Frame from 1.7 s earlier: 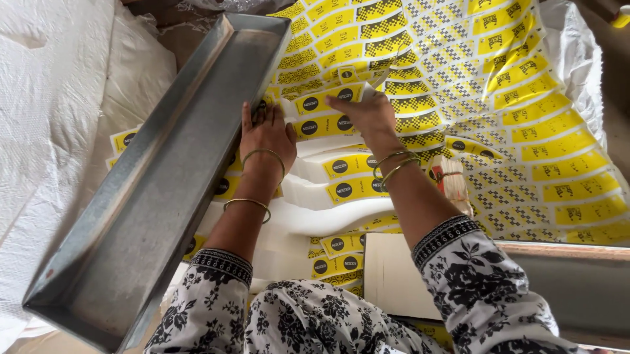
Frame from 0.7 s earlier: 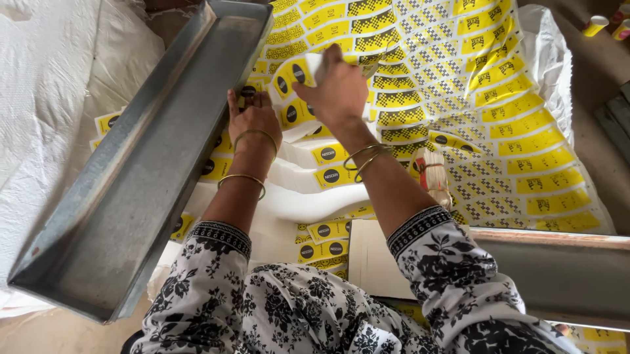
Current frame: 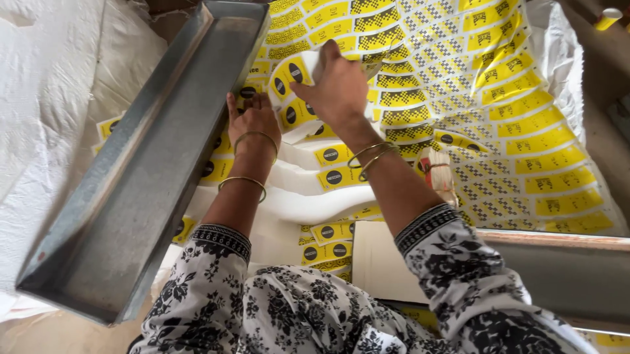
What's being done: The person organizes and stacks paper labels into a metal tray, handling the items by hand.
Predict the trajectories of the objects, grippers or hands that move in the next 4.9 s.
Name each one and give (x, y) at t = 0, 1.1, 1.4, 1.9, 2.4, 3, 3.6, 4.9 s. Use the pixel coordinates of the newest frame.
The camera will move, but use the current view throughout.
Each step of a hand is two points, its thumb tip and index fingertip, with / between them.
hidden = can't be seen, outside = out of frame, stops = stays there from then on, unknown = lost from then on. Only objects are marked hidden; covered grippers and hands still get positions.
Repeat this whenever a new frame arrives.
stack of yellow paper labels: (298, 90) (312, 90) (417, 51) (389, 285) outside outside outside outside
left hand: (264, 117)/(258, 93) (268, 114)/(263, 94) (266, 115)/(262, 94) (304, 249)/(315, 213) outside outside outside outside
right hand: (294, 87)/(328, 60) (315, 81)/(342, 69) (426, 49)/(429, 51) (398, 274)/(400, 238) outside/(329, 323) outside outside outside

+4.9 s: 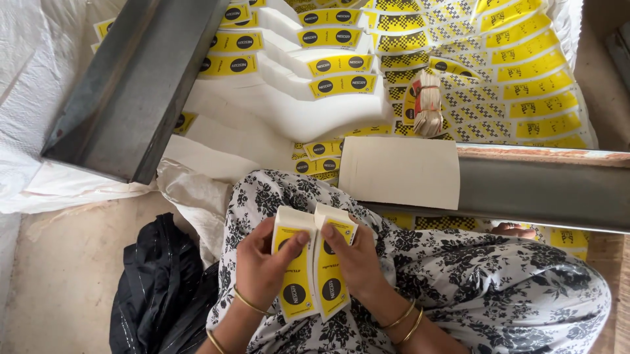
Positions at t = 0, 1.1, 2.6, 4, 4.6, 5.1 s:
stack of yellow paper labels: (313, 264) (351, 250) (272, 235) (266, 242) (277, 244) (282, 237)
left hand: (304, 237)/(301, 229) (377, 238)/(351, 197) (206, 251)/(211, 210) (175, 208)/(195, 176) (272, 227)/(252, 184) (268, 259)/(274, 205)
right hand: (327, 228)/(317, 228) (390, 217)/(340, 203) (293, 253)/(266, 203) (278, 263)/(275, 204) (270, 271)/(271, 209) (273, 263)/(294, 201)

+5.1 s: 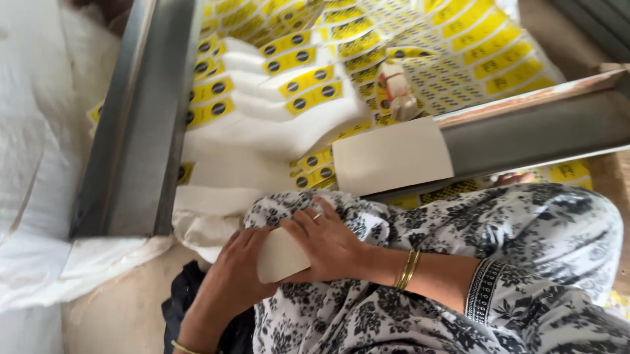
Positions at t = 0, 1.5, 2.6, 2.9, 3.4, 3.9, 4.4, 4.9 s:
stack of yellow paper labels: (287, 254) (447, 133) (450, 123) (447, 124) (451, 124) (453, 126) (448, 136) (448, 136)
left hand: (280, 278)/(270, 226) (434, 157)/(419, 121) (460, 151)/(447, 113) (471, 151)/(454, 110) (474, 147)/(455, 105) (459, 144)/(442, 107) (356, 90)/(343, 69) (281, 85)/(302, 26)
right hand: (287, 281)/(289, 217) (444, 109)/(446, 110) (449, 120)/(445, 106) (453, 118)/(442, 107) (455, 117)/(442, 105) (454, 122)/(444, 107) (452, 117)/(453, 105) (446, 103)/(452, 89)

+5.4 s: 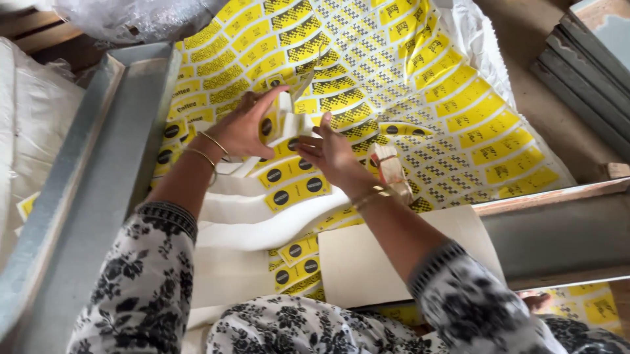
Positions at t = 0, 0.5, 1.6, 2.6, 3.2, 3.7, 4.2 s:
stack of yellow paper labels: (276, 118) (261, 130) (335, 70) (420, 264) (418, 264) (423, 271) (430, 275)
left hand: (270, 155)/(285, 86) (225, 134)/(207, 96) (221, 141)/(193, 115) (396, 248)/(389, 244) (391, 249)/(377, 254) (390, 250)/(383, 249) (384, 255)/(379, 255)
right hand: (327, 116)/(311, 129) (269, 96)/(273, 106) (344, 49)/(355, 53) (413, 242)/(422, 243) (412, 233)/(415, 239) (407, 238)/(411, 235) (419, 235)/(408, 233)

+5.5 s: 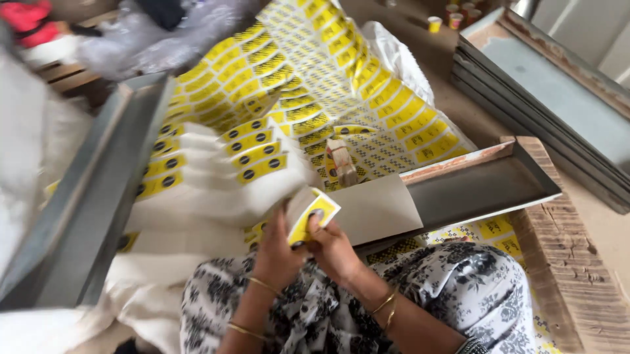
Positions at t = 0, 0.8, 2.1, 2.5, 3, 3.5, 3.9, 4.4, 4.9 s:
stack of yellow paper labels: (310, 218) (229, 299) (224, 275) (229, 270) (223, 277) (229, 280) (237, 271) (234, 263) (415, 172)
left hand: (308, 243)/(283, 197) (151, 329)/(162, 296) (225, 257)/(212, 236) (212, 257)/(207, 239) (160, 285)/(179, 251) (156, 279)/(164, 245) (224, 258)/(216, 243) (219, 275)/(224, 241) (327, 199)/(328, 174)
right hand: (317, 215)/(301, 212) (244, 308)/(229, 262) (254, 252)/(243, 218) (239, 295)/(231, 249) (234, 292)/(226, 252) (238, 292)/(231, 255) (239, 299)/(246, 253) (246, 281)/(245, 243) (413, 177)/(431, 161)

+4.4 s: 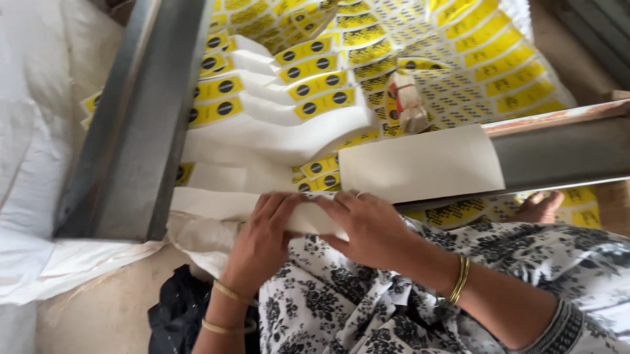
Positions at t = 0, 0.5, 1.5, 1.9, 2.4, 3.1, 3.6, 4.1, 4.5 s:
stack of yellow paper labels: (313, 218) (511, 134) (493, 163) (493, 155) (493, 155) (488, 155) hidden hidden hidden
long metal tray holding a row of labels: (497, 157) (497, 157) (497, 157) (497, 157) (497, 157) (497, 157) (497, 157) (484, 155) (471, 155)
left hand: (297, 230)/(305, 194) (406, 156)/(414, 128) (465, 172)/(462, 149) (504, 184)/(489, 141) (503, 186)/(491, 142) (484, 188)/(503, 157) (299, 177)/(295, 176) (327, 141)/(320, 160) (302, 140)/(297, 160)
right hand: (323, 238)/(323, 198) (508, 139)/(535, 122) (483, 144)/(492, 144) (491, 145)/(487, 141) (494, 147)/(488, 137) (494, 149)/(484, 140) (565, 133)/(601, 125) (628, 163)/outside (613, 153)/(624, 147)

